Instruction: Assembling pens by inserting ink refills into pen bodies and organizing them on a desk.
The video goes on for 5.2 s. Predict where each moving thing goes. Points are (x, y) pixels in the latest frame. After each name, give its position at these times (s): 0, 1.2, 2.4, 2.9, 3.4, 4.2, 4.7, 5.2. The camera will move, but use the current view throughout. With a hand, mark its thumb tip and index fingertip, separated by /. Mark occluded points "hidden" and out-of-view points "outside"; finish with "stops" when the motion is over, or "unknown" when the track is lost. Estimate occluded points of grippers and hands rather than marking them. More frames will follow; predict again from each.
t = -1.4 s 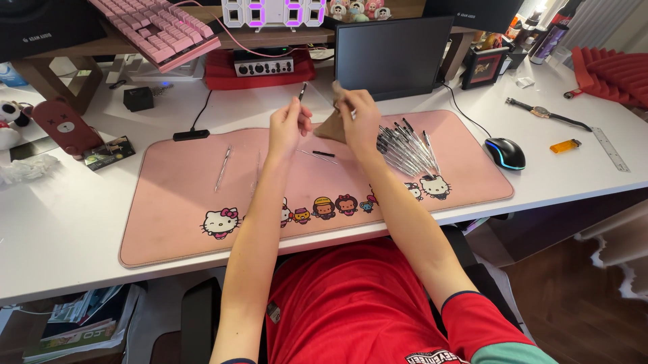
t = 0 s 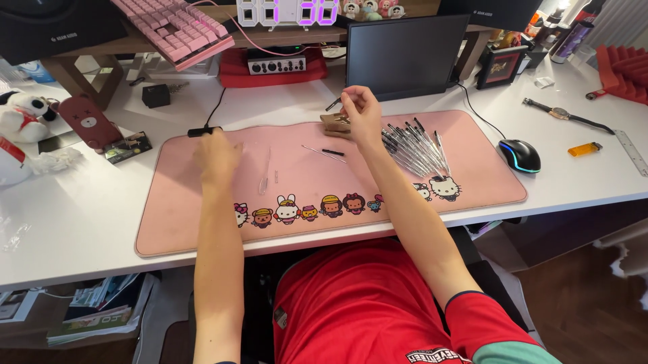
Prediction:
clear pen body with refill: hidden (318, 131) (314, 133) (312, 133) (309, 133) (316, 134) (314, 131) (328, 118)
left hand: (239, 149)/(220, 140) (322, 119)/(325, 119) (323, 119)/(324, 121) (321, 117)/(323, 121) (318, 114)/(319, 117) (324, 114)/(325, 118) (323, 114)/(321, 115) (326, 123)/(327, 124)
right hand: (345, 95)/(345, 91) (351, 86)/(351, 84) (351, 89)/(349, 83) (343, 93)/(341, 87) (327, 103)/(324, 98) (321, 111)/(325, 94) (321, 110)/(322, 94) (335, 100)/(341, 81)

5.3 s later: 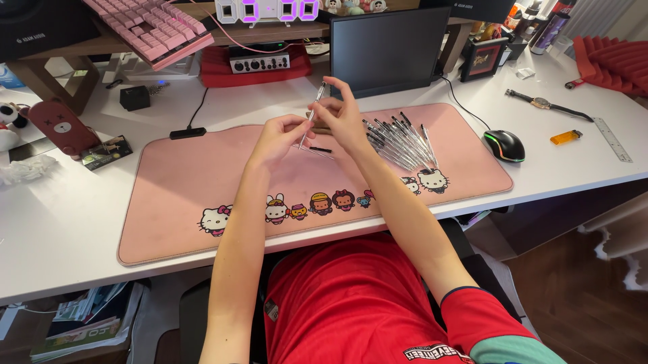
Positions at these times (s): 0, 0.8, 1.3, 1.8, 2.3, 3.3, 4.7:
clear pen body with refill: (312, 117) (314, 117) (321, 106) (321, 105) (314, 100) (314, 106) (387, 168)
black pen cap: (321, 92) (327, 91) (340, 92) (341, 92) (340, 97) hidden (363, 151)
left hand: (311, 123)/(313, 123) (299, 107)/(313, 120) (258, 93)/(309, 109) (258, 92)/(308, 108) (295, 104)/(296, 95) (298, 111)/(304, 109) (247, 105)/(242, 105)
right hand: (312, 107)/(321, 79) (316, 105)/(327, 80) (332, 93)/(340, 85) (332, 93)/(341, 83) (328, 93)/(332, 94) (318, 99)/(310, 103) (399, 149)/(404, 143)

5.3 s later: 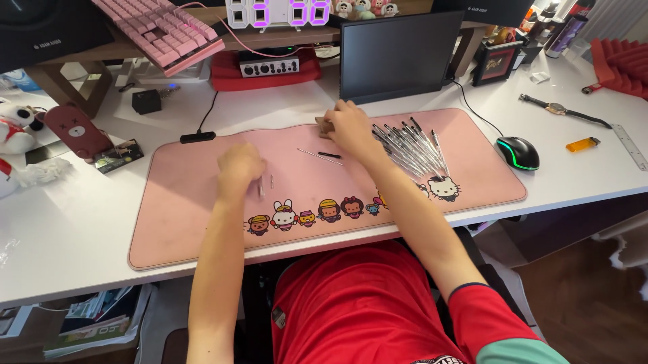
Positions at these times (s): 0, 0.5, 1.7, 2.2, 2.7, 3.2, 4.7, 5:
brown cloth: (325, 125) (340, 116) (347, 107) (350, 108) (344, 105) (350, 105) (357, 104) (357, 110)
clear empty pen barrel: (260, 180) (302, 101) (326, 114) (303, 94) (339, 103) (344, 97) (343, 106) (292, 83)
left hand: (263, 163)/(253, 162) (300, 103)/(303, 103) (335, 114)/(333, 110) (304, 93)/(309, 90) (333, 105)/(324, 107) (342, 117)/(341, 119) (340, 115)/(337, 117) (286, 95)/(284, 93)
right hand: (332, 134)/(328, 121) (336, 100)/(338, 95) (354, 90)/(349, 94) (349, 88)/(350, 103) (337, 98)/(334, 108) (348, 91)/(344, 96) (363, 84)/(357, 93) (358, 88)/(363, 87)

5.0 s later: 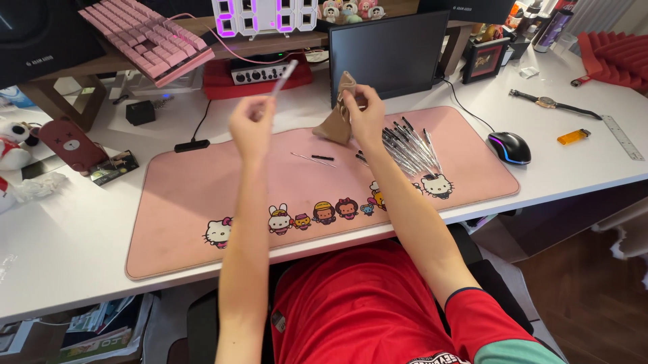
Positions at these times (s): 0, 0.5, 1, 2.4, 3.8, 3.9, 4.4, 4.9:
brown cloth: (338, 113) (308, 119) (312, 124) stops
clear empty pen barrel: (276, 89) (220, 104) (213, 106) (270, 114) stops
small clear pen tip: (265, 185) (265, 185) hidden (308, 109) (303, 112) stops
left hand: (272, 100)/(270, 99) (210, 100)/(209, 107) (199, 101)/(201, 112) (254, 115)/(250, 114) stops
right hand: (344, 91)/(348, 90) (315, 131)/(309, 125) (265, 183)/(263, 179) (314, 106)/(316, 105) (308, 111)/(309, 109) (309, 111)/(310, 108) (309, 112)/(310, 109) (304, 114)/(306, 112)

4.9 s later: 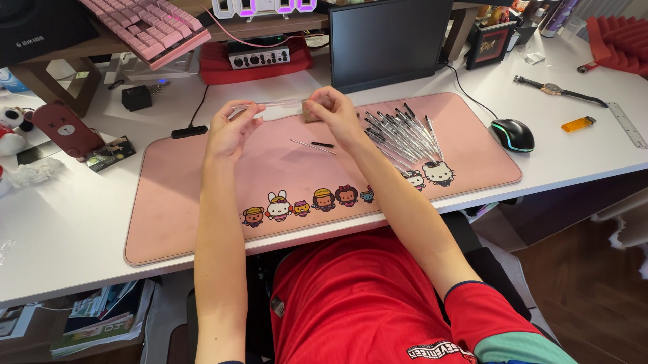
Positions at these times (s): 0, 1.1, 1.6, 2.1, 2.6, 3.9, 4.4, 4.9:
brown cloth: (310, 112) (310, 112) (310, 112) (310, 112) (310, 112) (305, 108) (324, 90) (315, 92)
clear empty pen barrel: (268, 105) (301, 115) (279, 136) (272, 151) (266, 165) hidden hidden hidden
thin white ink refill: (313, 147) (313, 147) (313, 147) (290, 143) (275, 118) (276, 98) (289, 86) (313, 102)
left hand: (255, 105)/(250, 103) (296, 135)/(296, 124) (285, 122)/(281, 119) (273, 145)/(264, 132) (281, 123)/(278, 120) (289, 116)/(292, 119) (288, 102)/(289, 100) (307, 110)/(308, 111)
right hand: (305, 103)/(307, 100) (308, 100)/(306, 84) (301, 140)/(301, 132) (297, 142)/(304, 135) (293, 124)/(296, 125) (316, 114)/(317, 113) (322, 94)/(325, 92) (308, 101)/(311, 93)

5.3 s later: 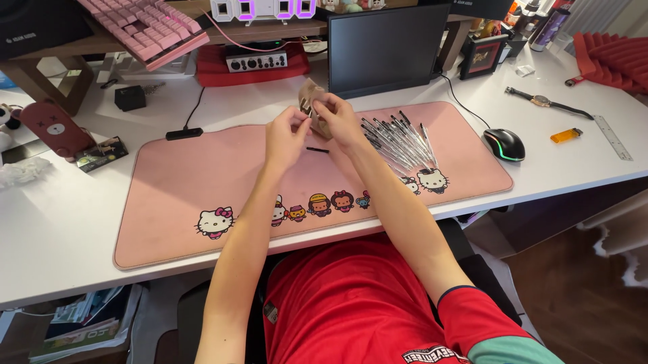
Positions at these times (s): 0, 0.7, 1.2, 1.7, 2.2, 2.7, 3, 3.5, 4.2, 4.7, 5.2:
brown cloth: (313, 105) (318, 104) (324, 104) (319, 104) (316, 104) (327, 101) (319, 103) (316, 106) (311, 120) stops
thin white ink refill: (310, 115) (314, 113) (302, 104) (295, 118) (303, 128) (311, 100) (306, 101) (306, 116) (284, 100) (304, 117) (314, 122)
left hand: (309, 121)/(308, 120) (311, 123)/(319, 122) (301, 106)/(311, 98) (299, 107)/(301, 109) (313, 114)/(311, 121) (302, 111)/(303, 114) (298, 108)/(300, 111) (308, 116)/(308, 120) (279, 105)/(281, 110) (300, 123)/(300, 125) (277, 144)/(267, 148)
right hand: (313, 104)/(310, 104) (320, 98)/(316, 101) (328, 91)/(324, 94) (318, 95)/(319, 94) (316, 100)/(316, 101) (330, 85)/(330, 85) (319, 93)/(320, 93) (313, 100)/(314, 104) (310, 121)/(304, 118) (312, 101)/(306, 100) (319, 96)/(320, 90)

